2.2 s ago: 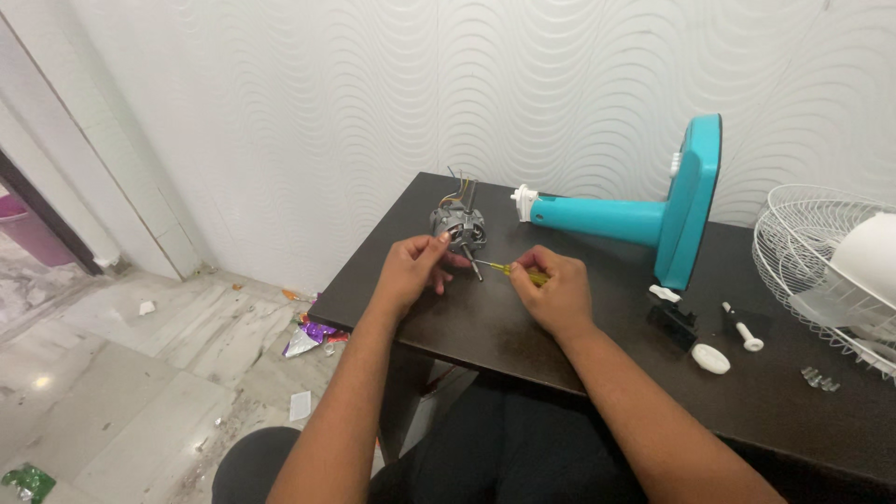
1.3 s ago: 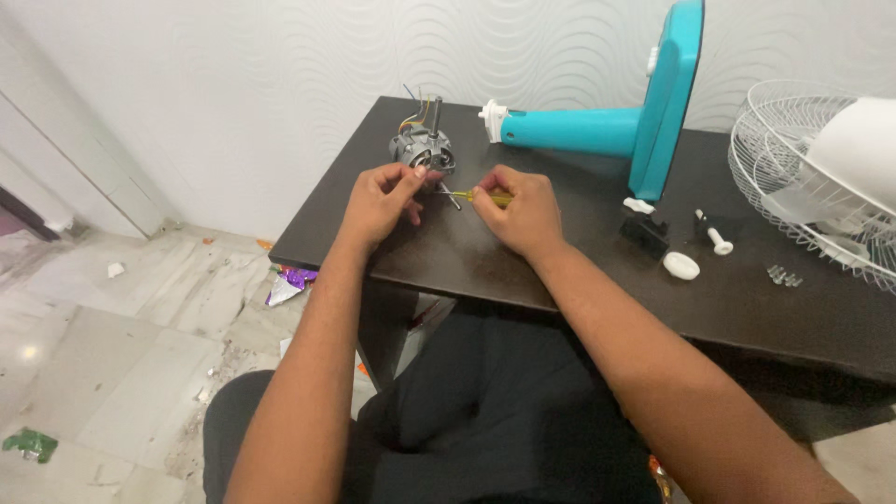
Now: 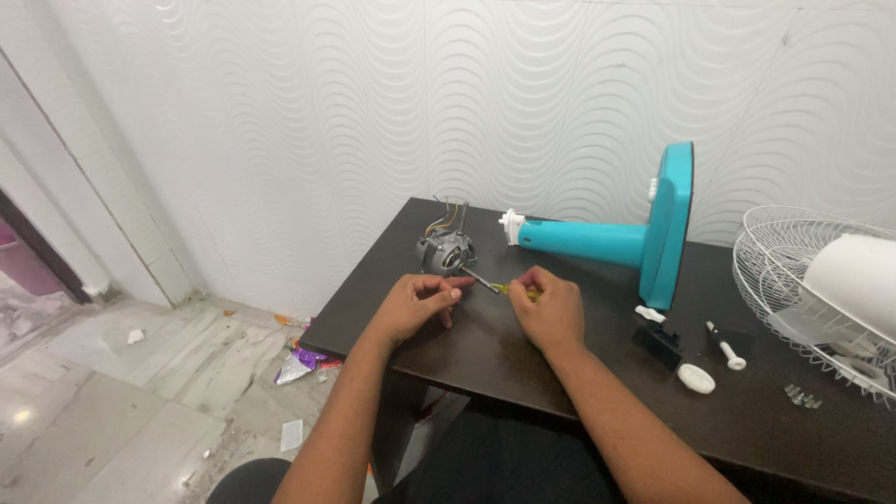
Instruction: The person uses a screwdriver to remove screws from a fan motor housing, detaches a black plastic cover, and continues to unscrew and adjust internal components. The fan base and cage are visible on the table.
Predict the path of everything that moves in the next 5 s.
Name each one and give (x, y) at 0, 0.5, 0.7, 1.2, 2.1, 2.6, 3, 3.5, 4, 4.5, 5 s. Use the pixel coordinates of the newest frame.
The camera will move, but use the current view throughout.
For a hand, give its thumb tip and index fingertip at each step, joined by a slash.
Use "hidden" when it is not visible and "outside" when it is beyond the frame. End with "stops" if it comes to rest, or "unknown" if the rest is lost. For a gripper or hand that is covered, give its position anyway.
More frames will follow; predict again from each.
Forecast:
left hand: (458, 293)/(450, 308) (459, 303)/(460, 311) (447, 282)/(444, 301) (454, 290)/(454, 303) (460, 296)/(456, 305) (456, 294)/(458, 300) (444, 277)/(447, 293) (462, 297)/(462, 303) (460, 293)/(459, 300) (462, 300)/(465, 301) (450, 281)/(458, 281)

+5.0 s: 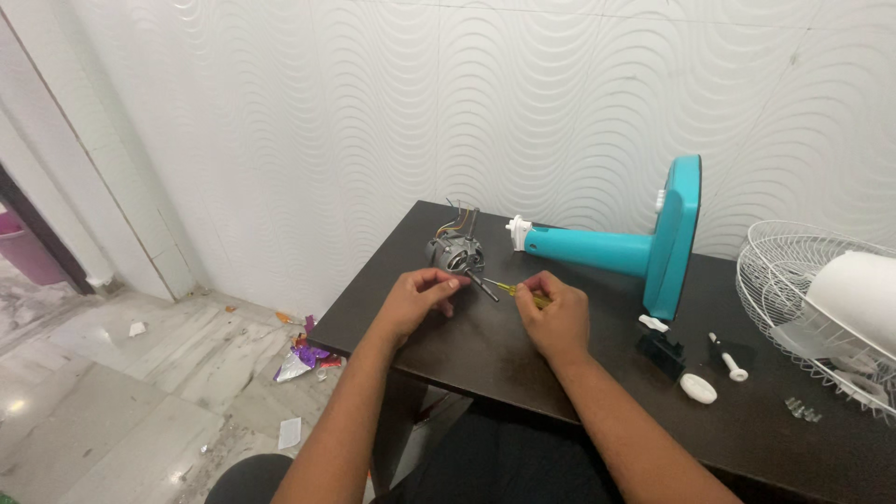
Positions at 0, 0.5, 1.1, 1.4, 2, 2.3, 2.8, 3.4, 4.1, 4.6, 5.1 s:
yellow-handled screwdriver: (514, 290) (513, 289) (517, 293) (521, 289) (515, 296) (510, 296) (515, 285) (511, 292) (532, 285) (508, 282) (501, 282)
left hand: (458, 284)/(465, 284) (467, 300)/(467, 307) (467, 299)/(468, 304) (466, 301)/(466, 307) (467, 301)/(465, 308) (467, 300)/(467, 306) (467, 301)/(468, 303) (468, 298)/(473, 298) (459, 295)/(459, 275) (444, 292)/(435, 258) (450, 290)/(437, 259)
right hand: (521, 286)/(527, 289) (519, 285)/(527, 289) (524, 287)/(530, 291) (531, 284)/(536, 290) (522, 290)/(532, 292) (506, 297)/(519, 296) (520, 280)/(528, 282) (519, 287)/(529, 290) (525, 280)/(533, 277) (505, 289)/(506, 268) (498, 292)/(497, 267)

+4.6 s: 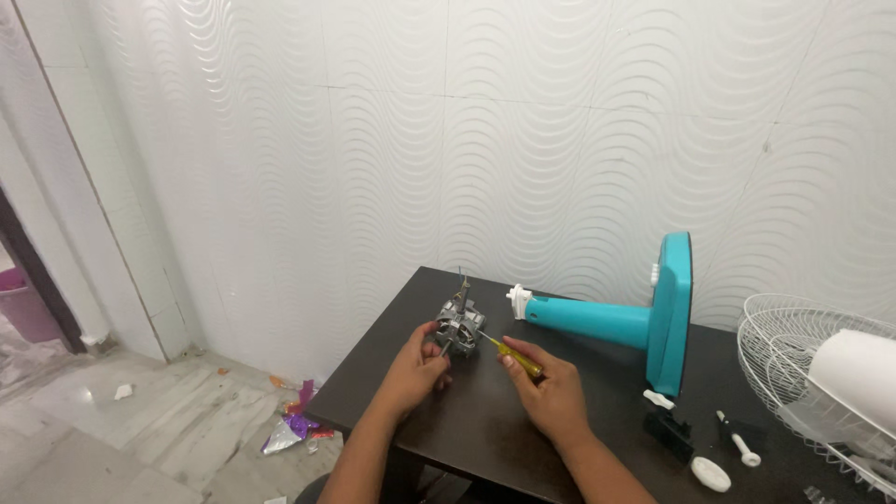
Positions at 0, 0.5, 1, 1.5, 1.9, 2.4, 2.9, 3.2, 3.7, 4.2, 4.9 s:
gray metal fan motor with shaft and wires: (459, 328) (461, 329) (464, 332) (465, 329) (464, 337) (462, 337) (463, 335) (458, 336) (457, 340) (458, 346) (461, 348)
left hand: (446, 361)/(437, 326) (452, 359)/(439, 327) (463, 368)/(448, 339) (444, 342)/(418, 319) (456, 366)/(433, 318) (452, 359)/(437, 306) (459, 367)/(447, 319) (445, 370)/(443, 324) (441, 375)/(445, 319) (442, 384)/(450, 327) (464, 380)/(452, 325)
right hand: (507, 359)/(507, 339) (500, 363)/(498, 337) (503, 364)/(499, 345) (504, 362)/(505, 344) (508, 360)/(509, 348) (507, 372)/(510, 352) (504, 359)/(509, 350) (498, 364)/(499, 357) (509, 356)/(499, 356) (516, 353)/(503, 359) (521, 356)/(512, 369)

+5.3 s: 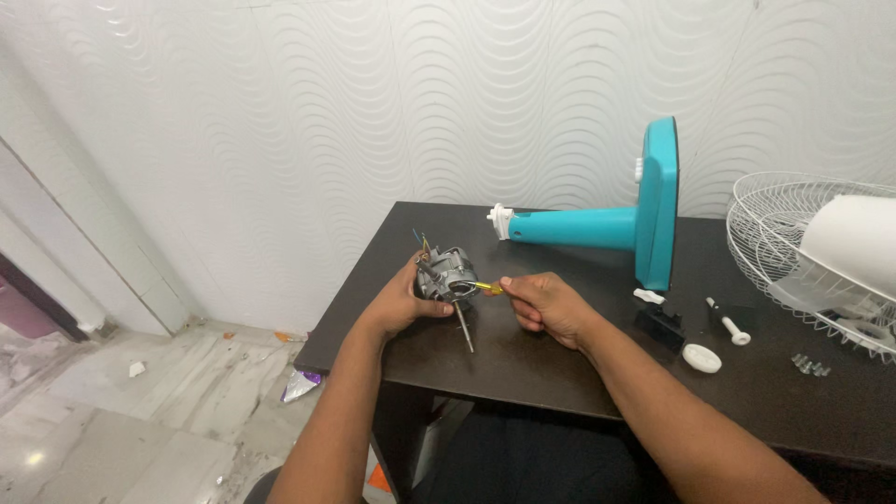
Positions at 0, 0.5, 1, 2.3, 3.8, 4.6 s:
yellow-handled screwdriver: (491, 287) (492, 289) (498, 283) (499, 274) (512, 260) (491, 280)
left hand: (453, 315)/(435, 251) (455, 313)/(434, 258) (461, 312)/(439, 265) (437, 263)/(431, 273) (429, 262)/(423, 249) (415, 252)/(413, 263)
right hand: (502, 277)/(487, 296) (504, 283)/(489, 296) (511, 280)/(499, 283) (509, 272)/(497, 275) (527, 261)/(517, 256) (501, 295)/(492, 291)

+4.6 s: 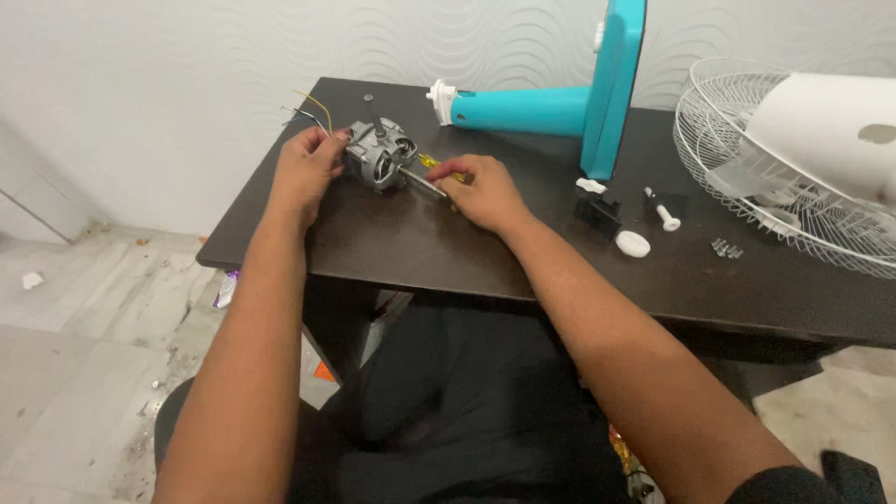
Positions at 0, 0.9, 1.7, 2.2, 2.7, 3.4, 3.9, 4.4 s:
left hand: (343, 134)/(342, 148) (334, 131)/(339, 139) (328, 128)/(336, 133) (332, 132)/(341, 137) (344, 139)/(351, 143) (344, 141)/(347, 152) (355, 143)/(344, 136) (356, 143)/(360, 145)
right hand: (442, 185)/(433, 181) (548, 99)/outside (847, 18)/outside outside outside (458, 159)/(474, 148) (427, 205)/(452, 159) (423, 198)/(458, 168)

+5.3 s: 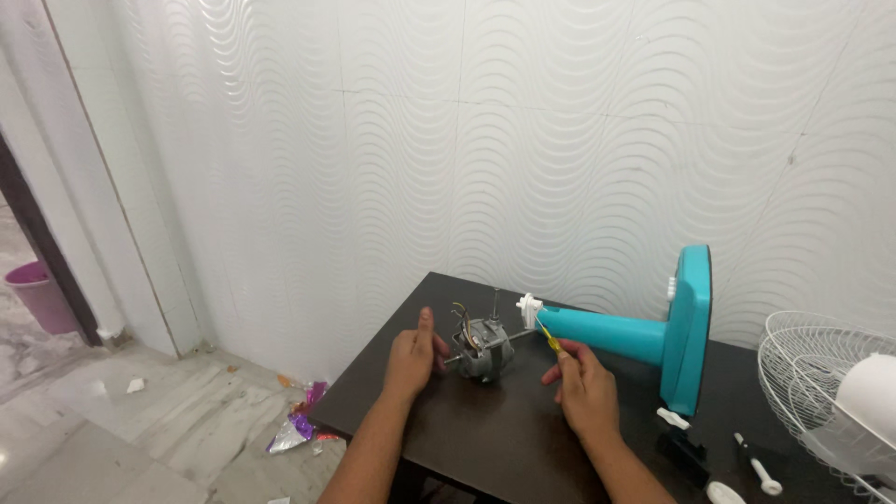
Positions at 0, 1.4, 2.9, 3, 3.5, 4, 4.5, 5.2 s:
yellow-handled screwdriver: (553, 343) (566, 340) (523, 372) (520, 369) (524, 368) (525, 371) (519, 377) (524, 371)
left hand: (428, 312)/(443, 355) (483, 365)/(469, 318) (512, 373)/(472, 322) (513, 372)/(471, 322) (514, 374)/(471, 321) (516, 383)/(469, 323) stops
right hand: (563, 354)/(555, 346) (573, 353)/(570, 357) (532, 372)/(538, 375) (532, 370)/(536, 374) (536, 367)/(530, 374) (540, 368)/(528, 382) stops

